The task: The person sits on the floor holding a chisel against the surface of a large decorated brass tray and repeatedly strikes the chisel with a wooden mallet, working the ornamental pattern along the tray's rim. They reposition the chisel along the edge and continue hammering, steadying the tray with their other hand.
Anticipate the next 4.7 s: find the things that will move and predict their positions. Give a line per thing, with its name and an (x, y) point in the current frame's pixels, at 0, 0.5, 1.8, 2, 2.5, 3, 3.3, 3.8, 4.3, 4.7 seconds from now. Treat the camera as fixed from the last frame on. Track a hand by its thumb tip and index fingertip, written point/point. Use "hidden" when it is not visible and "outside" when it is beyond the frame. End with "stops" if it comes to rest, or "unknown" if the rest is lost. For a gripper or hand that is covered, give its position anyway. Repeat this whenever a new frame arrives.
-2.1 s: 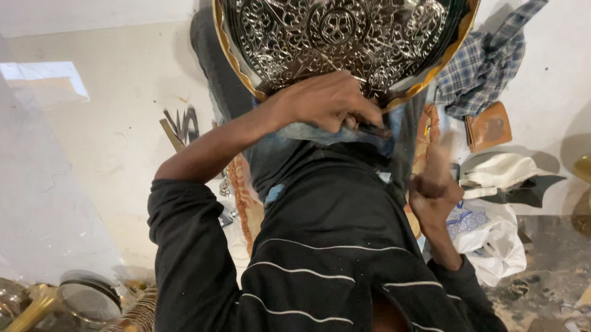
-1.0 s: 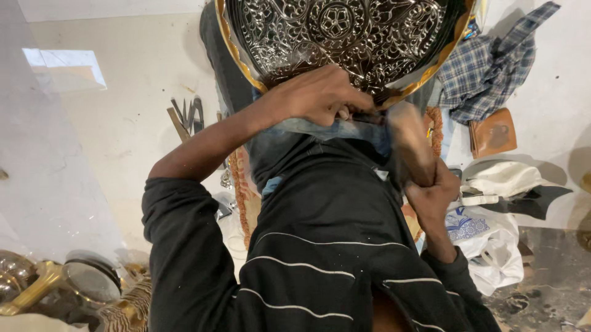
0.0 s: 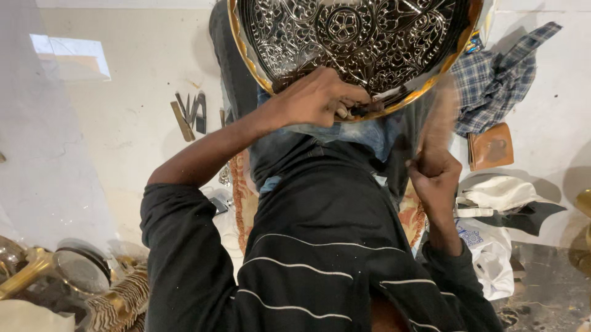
wooden stick mallet: (438, 129) (410, 126) (474, 117) (406, 121) (420, 129) (407, 136) (421, 129) (405, 128) (443, 114) (441, 118)
left hand: (331, 109)/(363, 102) (330, 111)/(360, 98) (326, 109)/(361, 95) (328, 107)/(363, 92) (332, 110)/(364, 94) (329, 109)/(358, 98) (326, 110)/(357, 95) (328, 108)/(356, 90) (323, 108)/(353, 88) (326, 114)/(357, 94)
right hand: (411, 163)/(419, 165) (416, 164)/(426, 153) (423, 153)/(431, 154) (403, 163)/(423, 137) (415, 176)/(436, 146) (412, 179)/(427, 143) (414, 173)/(438, 140) (413, 171)/(425, 134) (419, 159)/(440, 132) (417, 157)/(435, 142)

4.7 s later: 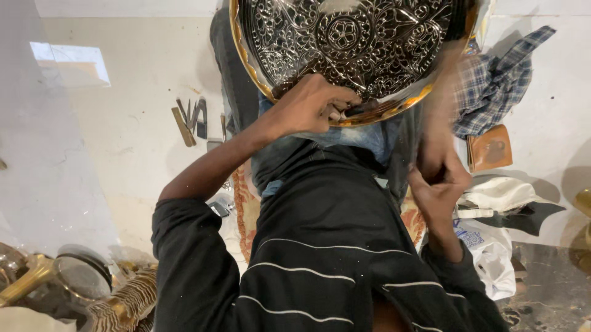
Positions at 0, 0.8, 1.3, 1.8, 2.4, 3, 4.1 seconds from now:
round engraved brass tray: (351, 41) (366, 40) (350, 45) stops
small dark metal chisel: (356, 109) (288, 95) (378, 120) (379, 131) (378, 138) (374, 143) (370, 141)
wooden stick mallet: (440, 120) (503, 68) (443, 137) (414, 158) (428, 184) (412, 184) (413, 184)
left hand: (326, 117)/(356, 97) (297, 115)/(292, 88) (349, 121)/(382, 108) (352, 124)/(378, 124) (357, 129)/(371, 128) (348, 134)/(374, 136) (345, 130)/(365, 132)
right hand: (416, 159)/(434, 143) (423, 110)/(453, 107) (406, 166)/(421, 167) (400, 194)/(430, 162) (415, 206)/(438, 187) (409, 215)/(436, 195) (405, 213)/(436, 191)

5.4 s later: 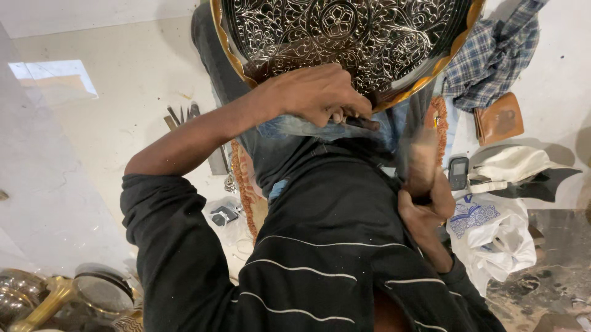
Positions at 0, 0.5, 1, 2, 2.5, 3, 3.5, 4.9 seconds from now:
small dark metal chisel: (361, 123) (359, 115) (355, 111) (349, 103) (349, 99) (348, 99) (347, 98) (349, 93)
wooden stick mallet: (422, 166) (417, 152) (402, 140) (428, 122) (402, 121) (393, 124) (429, 113) (398, 122)
left hand: (341, 115)/(369, 116) (334, 115)/(361, 105) (326, 113)/(342, 102) (320, 108)/(348, 91) (319, 106)/(349, 88) (322, 106)/(346, 91) (320, 107)/(346, 87) (331, 102)/(347, 91)
right hand: (407, 185)/(437, 163) (406, 187)/(427, 162) (402, 179)/(420, 150) (406, 163)/(422, 132) (403, 164)/(414, 126) (407, 159)/(416, 135) stops

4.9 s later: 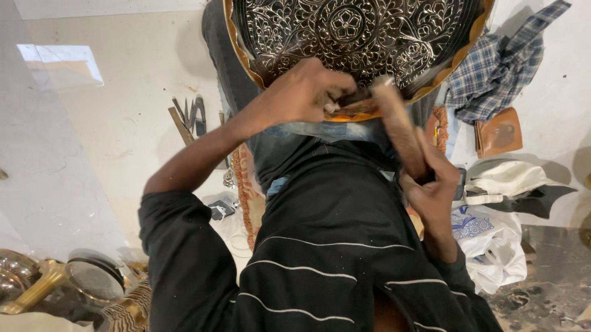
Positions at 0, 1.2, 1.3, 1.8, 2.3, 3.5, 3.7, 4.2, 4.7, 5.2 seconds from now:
small dark metal chisel: (353, 97) (378, 98) (380, 107) (386, 130) (384, 134) (376, 136) (374, 135) (369, 132) (364, 124) (361, 115)
wooden stick mallet: (400, 129) (530, 61) (510, 76) (431, 143) (428, 167) (417, 167) (418, 164) (415, 168) (425, 164) (408, 141)
left hand: (335, 105)/(351, 95) (354, 101)/(384, 84) (353, 110)/(384, 97) (357, 118)/(381, 122) (366, 127)/(382, 125) (351, 125)/(372, 127) (353, 127)/(370, 125) (343, 118)/(371, 126) (337, 115)/(372, 117) (334, 111)/(362, 108)
right hand: (404, 170)/(417, 141) (434, 91)/(463, 78) (428, 112)/(451, 100) (411, 179)/(427, 180) (425, 180)/(436, 187) (411, 186)/(424, 182) (411, 184)/(421, 181) (409, 180)/(418, 183) (404, 182)/(420, 167) (403, 171)/(413, 168)

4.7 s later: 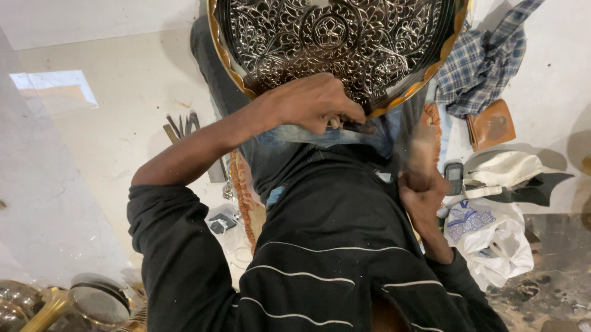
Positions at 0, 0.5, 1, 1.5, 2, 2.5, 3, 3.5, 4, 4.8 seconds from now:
small dark metal chisel: (357, 127) (353, 118) (351, 113) (351, 109) (352, 104) (350, 101) (349, 99) (348, 97) (348, 99) (311, 79)
wooden stick mallet: (421, 161) (402, 140) (397, 133) (433, 124) (398, 115) (413, 125) (425, 111) (395, 116) (417, 112) (499, 46)
left hand: (330, 120)/(364, 119) (327, 116)/(354, 111) (317, 113)/(353, 103) (324, 111)/(354, 97) (321, 109)/(348, 98) (326, 108)/(347, 93) (324, 107)/(346, 98) (320, 105)/(346, 92) (320, 108)/(339, 97) (309, 103)/(310, 73)
right hand: (402, 181)/(417, 165) (400, 170)/(411, 166) (400, 161)/(406, 154) (404, 155)/(411, 146) (400, 153)/(408, 149) (403, 155)/(409, 152) (404, 157)/(406, 146) (398, 156)/(402, 142) (397, 151)/(402, 145) (418, 89)/(434, 69)

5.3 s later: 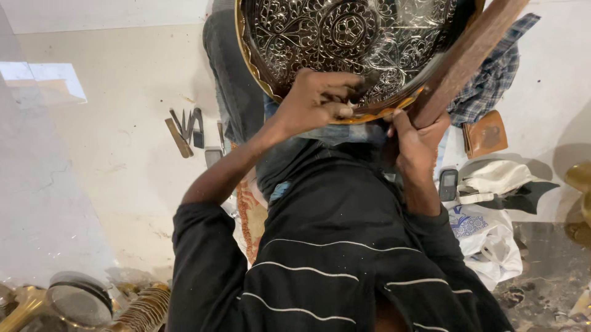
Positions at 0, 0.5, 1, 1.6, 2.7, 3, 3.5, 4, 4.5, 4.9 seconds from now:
small dark metal chisel: (362, 89) (372, 120) (373, 132) (377, 139) (367, 142) (364, 142) (363, 138) (357, 133) (353, 128) (350, 123)
wooden stick mallet: (466, 63) (426, 126) (414, 158) (424, 171) (405, 170) (417, 178) (410, 167) (393, 160) (409, 162) (389, 143)
left hand: (343, 108)/(358, 78) (343, 118)/(374, 114) (350, 127)/(380, 126) (351, 132)/(380, 135) (345, 132)/(370, 136) (345, 131)/(370, 135) (339, 128)/(368, 131) (327, 118)/(361, 125) (330, 118)/(357, 121) (317, 115)/(350, 117)
right hand: (396, 108)/(408, 95) (399, 163)/(414, 161) (416, 186)/(428, 183) (408, 186)/(422, 177) (408, 183)/(419, 181) (405, 182)/(416, 170) (403, 175)/(416, 167) (397, 174)/(408, 172) (395, 174)/(405, 169) (390, 175)/(398, 156)

